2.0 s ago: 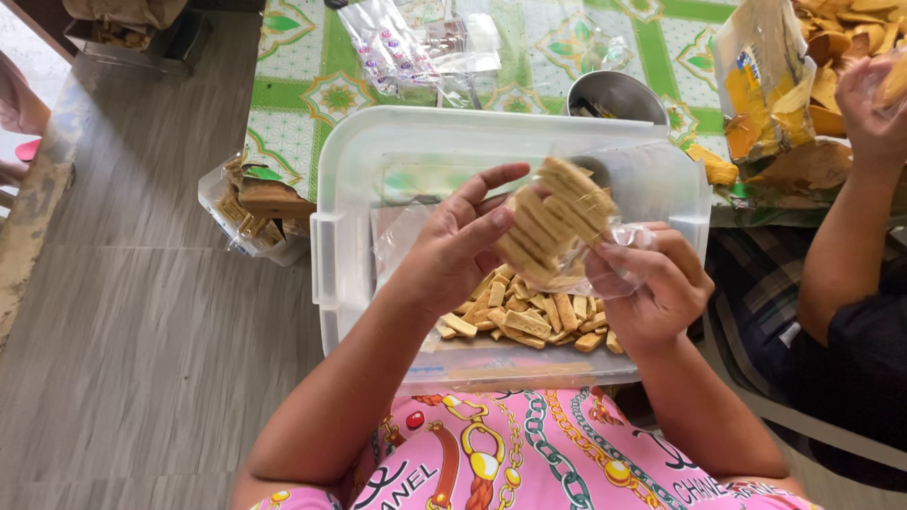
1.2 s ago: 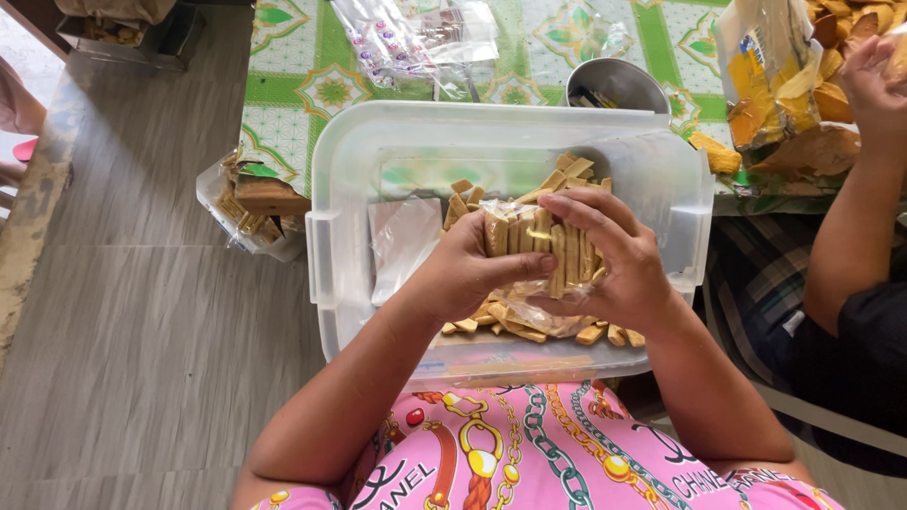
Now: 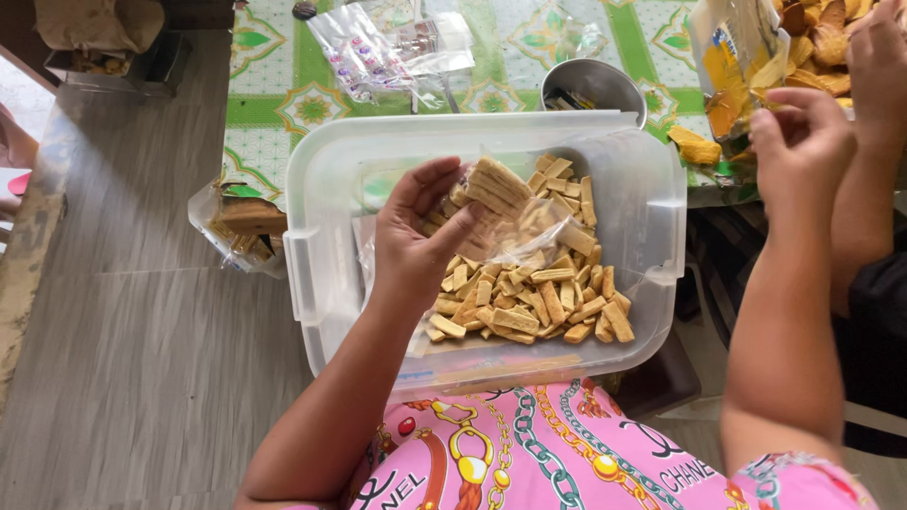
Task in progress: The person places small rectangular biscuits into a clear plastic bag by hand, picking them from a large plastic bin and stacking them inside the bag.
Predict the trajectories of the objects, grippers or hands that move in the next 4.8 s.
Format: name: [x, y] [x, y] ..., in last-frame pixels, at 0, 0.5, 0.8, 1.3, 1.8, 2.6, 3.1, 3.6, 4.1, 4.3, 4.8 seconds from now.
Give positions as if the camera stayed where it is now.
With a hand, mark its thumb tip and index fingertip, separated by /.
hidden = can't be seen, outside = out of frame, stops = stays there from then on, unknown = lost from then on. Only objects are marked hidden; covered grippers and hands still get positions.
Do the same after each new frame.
clear plastic bag of biscuits: [499, 210] [497, 210] [497, 208] [492, 207] [475, 194] [531, 245] [595, 251] [688, 308] hidden hidden hidden
clear plastic bag: hidden hidden hidden hidden hidden hidden hidden [395, 251] [389, 253] [405, 249] [479, 275]
small paper label: hidden hidden hidden hidden hidden [536, 249] [589, 231] hidden hidden hidden hidden
left hand: [475, 213]/[454, 166] [467, 206]/[448, 165] [465, 205]/[446, 165] [461, 202]/[441, 165] [431, 190]/[429, 169] [492, 223]/[503, 207] [474, 214]/[468, 202] [420, 305]/[417, 295] [418, 300]/[420, 295] [431, 259]/[427, 260] [509, 233]/[496, 221]
right hand: [759, 121]/[767, 103] [612, 122]/[594, 109] [592, 140]/[586, 136] [600, 120]/[591, 125] [697, 103]/[699, 90] [541, 257]/[556, 261] [633, 230]/[656, 254] [688, 303]/[697, 302] [670, 288]/[690, 282] [733, 253]/[778, 235] [508, 264]/[511, 190]

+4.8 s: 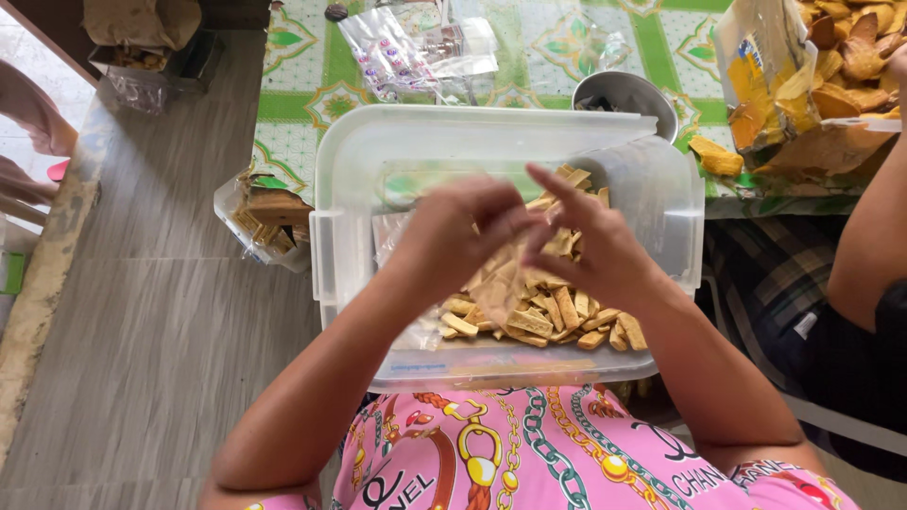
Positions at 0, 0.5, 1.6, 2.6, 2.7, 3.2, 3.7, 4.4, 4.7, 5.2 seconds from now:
clear plastic bag: [499, 269] [589, 188] [471, 234] [486, 224] [498, 205] [508, 222] [610, 193] [554, 223] [555, 225] [453, 202]
rectangular biscuit: hidden hidden [572, 282] [576, 233] [541, 245] [558, 219] [577, 190] [495, 215] [504, 234] [416, 195]
left hand: [532, 227]/[519, 215] [532, 244]/[521, 220] [465, 238]/[470, 216] [489, 237]/[486, 199] [506, 252]/[502, 209] [539, 268]/[546, 217] [560, 222]/[556, 186] [510, 197]/[544, 175] [475, 177]/[507, 155] [363, 144]/[390, 119]
right hand: [528, 260]/[535, 186] [606, 193]/[601, 157] [572, 268]/[568, 255] [580, 251]/[575, 223] [550, 263]/[550, 233] [549, 262]/[547, 227] [595, 208]/[599, 184] [516, 248]/[532, 191] [516, 261]/[537, 220] [482, 293]/[478, 291]

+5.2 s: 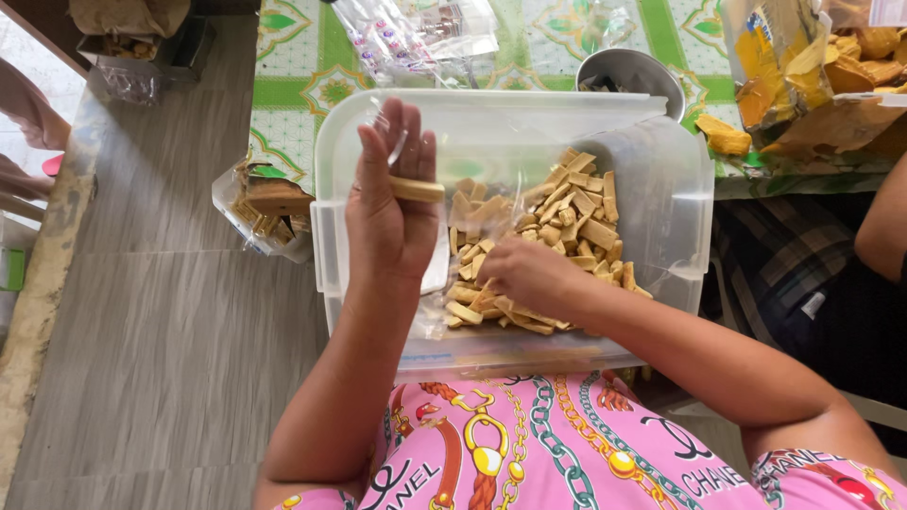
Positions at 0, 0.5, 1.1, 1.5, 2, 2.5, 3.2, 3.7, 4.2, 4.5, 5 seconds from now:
clear plastic bag: [453, 195] [450, 199] [450, 196] [452, 197] [449, 190] [449, 182] [497, 216] [437, 195] [422, 196] stops
rectangular biscuit: [415, 190] [416, 197] [417, 196] [418, 201] [414, 196] [411, 192] [456, 229] [413, 206] [397, 205] stops
rectangular biscuit: hidden hidden hidden hidden [574, 213] [611, 211] [459, 211] [413, 185] [396, 184] stops
left hand: [359, 138]/[387, 111] [364, 145]/[392, 117] [365, 148]/[393, 120] [367, 151]/[396, 126] [356, 148]/[387, 121] [346, 147]/[383, 117] [417, 168]/[447, 140] [355, 147]/[392, 117] [336, 149]/[372, 119] stops
right hand: [485, 287]/[481, 285] [548, 259]/[551, 252] [473, 295]/[476, 293] [463, 310]/[446, 297] [600, 236]/[601, 203] [634, 237]/[649, 204] [483, 233]/[478, 212] [464, 282]/[463, 278] [473, 259]/[471, 247] [475, 275]/[475, 265] [479, 279]/[485, 265]

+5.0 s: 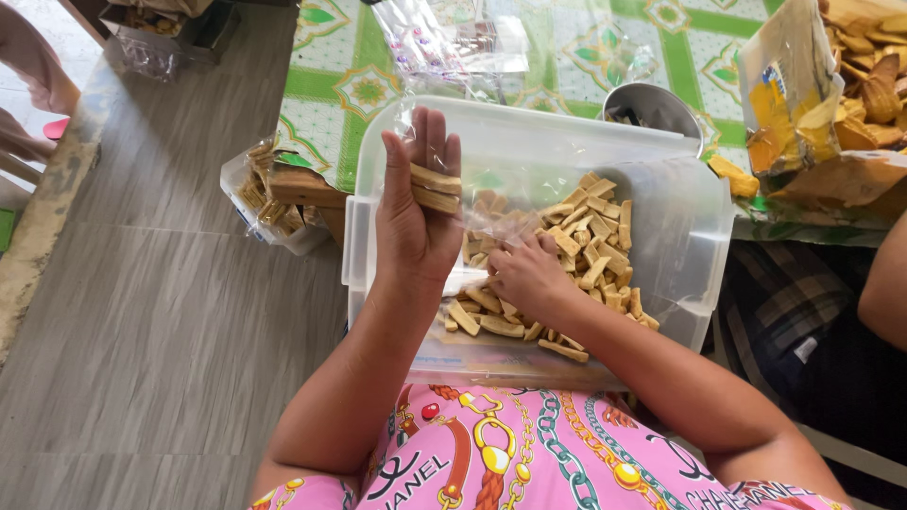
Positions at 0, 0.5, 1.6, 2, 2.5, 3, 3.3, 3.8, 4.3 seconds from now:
clear plastic bag: [459, 193] [454, 187] [466, 197] [500, 217] [495, 210] [450, 189] [451, 189] [469, 198] [480, 195]
rectangular biscuit: [435, 201] [432, 195] [439, 200] [467, 218] [466, 222] [425, 198] [429, 201] [444, 208] [457, 218]
rectangular biscuit: [435, 181] [431, 175] [440, 182] [470, 198] [470, 206] [427, 182] [430, 184] [447, 191] [459, 202]
rectangular biscuit: hidden hidden [575, 242] [532, 207] [473, 188] [427, 165] [430, 166] [447, 174] [462, 187]
rectangular biscuit: hidden hidden hidden hidden hidden hidden hidden [576, 211] [457, 167]
left hand: [383, 140]/[417, 116] [380, 136]/[409, 112] [393, 142]/[421, 118] [426, 157]/[455, 131] [445, 162]/[465, 132] [385, 139]/[409, 112] [394, 139]/[412, 113] [411, 145]/[432, 120] [436, 155]/[447, 129]
right hand: [493, 284]/[500, 271] [514, 297]/[517, 286] [603, 251]/[593, 225] [547, 230]/[566, 205] [509, 214]/[512, 186] [475, 302]/[475, 295] [477, 315]/[465, 297] [584, 233]/[603, 211] [495, 190]/[499, 174]

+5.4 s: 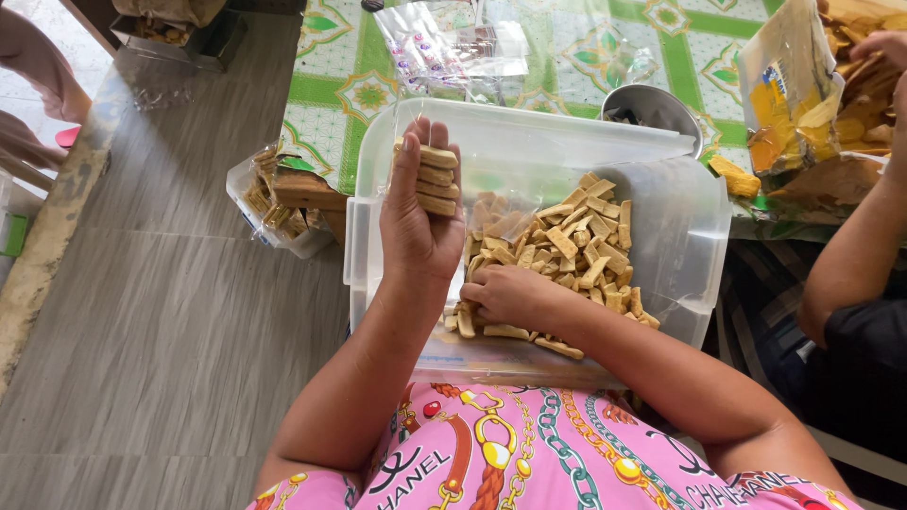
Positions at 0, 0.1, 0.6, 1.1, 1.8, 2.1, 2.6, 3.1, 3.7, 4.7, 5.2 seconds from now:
clear plastic bag: [453, 187] [454, 186] [461, 186] [516, 214] [589, 233] [623, 253] [571, 170] [534, 165] [537, 166] [585, 217] [612, 239]
rectangular biscuit: [435, 207] [435, 206] [441, 205] [487, 236] [552, 265] [583, 296] [534, 220] [513, 214] [518, 210] [552, 263] [567, 284]
rectangular biscuit: [437, 191] [437, 190] [443, 189] [490, 221] [556, 251] [583, 284] [531, 208] [510, 201] [515, 197] [549, 251] [569, 271]
rectangular biscuit: [434, 176] [434, 174] [441, 173] [489, 205] [559, 235] [583, 271] [528, 196] [507, 188] [510, 184] [547, 237] [573, 258]
rectangular biscuit: [429, 156] [429, 154] [434, 155] [484, 184] [562, 214] [588, 253] [530, 181] [506, 173] [509, 169] [549, 220] hidden
rectangular biscuit: hidden hidden [611, 244] [554, 191] [588, 182] [593, 221] [530, 145] [496, 139] [496, 132] [546, 176] [584, 199]
rectangular biscuit: hidden hidden hidden hidden hidden hidden hidden hidden [542, 271] [663, 218] [591, 221]
left hand: [407, 145]/[416, 124] [405, 144]/[416, 122] [410, 144]/[420, 124] [462, 173]/[478, 151] [529, 219]/[538, 172] [574, 252]/[591, 187] [528, 171]/[534, 127] [497, 156]/[498, 119] [498, 152]/[499, 115] [540, 193]/[548, 153] [584, 239]/[595, 197]
right hand: [481, 313]/[473, 300] [481, 307]/[472, 296] [627, 243]/[615, 223] [576, 216]/[595, 195] [601, 202]/[624, 194] [630, 239]/[649, 227] [636, 176]/[672, 146] [485, 275]/[483, 261] [551, 280]/[547, 263] [680, 241]/[716, 228] [623, 226]/[649, 210]

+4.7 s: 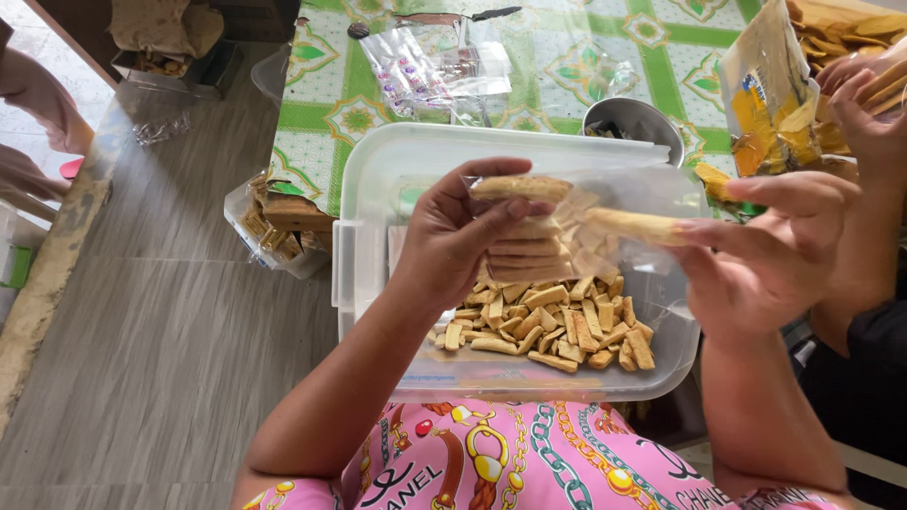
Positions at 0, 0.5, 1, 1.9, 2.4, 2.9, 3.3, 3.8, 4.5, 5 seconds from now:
clear plastic bag: [560, 227] [587, 248] [525, 208] [564, 244] [569, 264] [569, 265] [563, 252] [544, 223] [542, 231] [535, 226]
rectangular biscuit: [530, 273] [546, 293] [511, 254] [537, 290] [530, 306] [531, 312] [526, 293] [516, 265] [514, 272] [509, 265]
rectangular biscuit: [527, 262] [547, 281] [509, 241] [539, 276] [535, 294] [535, 299] [527, 281] [515, 251] [514, 257] [506, 251]
rectangular biscuit: [524, 248] [550, 268] [509, 227] [541, 261] [540, 283] [540, 288] [529, 267] [514, 237] [512, 243] [505, 238]
rectangular biscuit: [520, 188] [558, 210] [491, 169] [531, 201] [548, 221] [552, 229] [532, 211] [511, 182] [508, 189] [500, 184]
rectangular biscuit: [635, 225] [566, 231] [495, 189] [533, 220] [543, 237] [543, 246] [530, 226] [510, 199] [508, 205] [500, 200]
rectangular biscuit: hidden hidden hidden [600, 235] [545, 254] [537, 259] [526, 240] [509, 214] [508, 220] [502, 215]
left hand: [515, 205]/[522, 166] [559, 249]/[569, 208] [510, 204]/[509, 166] [539, 234]/[547, 202] [554, 261]/[570, 210] [557, 271]/[573, 221] [541, 243]/[549, 217] [515, 216]/[529, 193] [514, 220]/[525, 197] [507, 215]/[518, 191]
right hand: [653, 247]/[686, 233] [599, 234]/[622, 218] [577, 246]/[585, 223] [625, 246]/[630, 234] [597, 274]/[601, 254] [585, 257]/[636, 234] [609, 230]/[678, 146] [665, 144]/[658, 135] [619, 171]/[608, 161] [638, 134]/[639, 124]

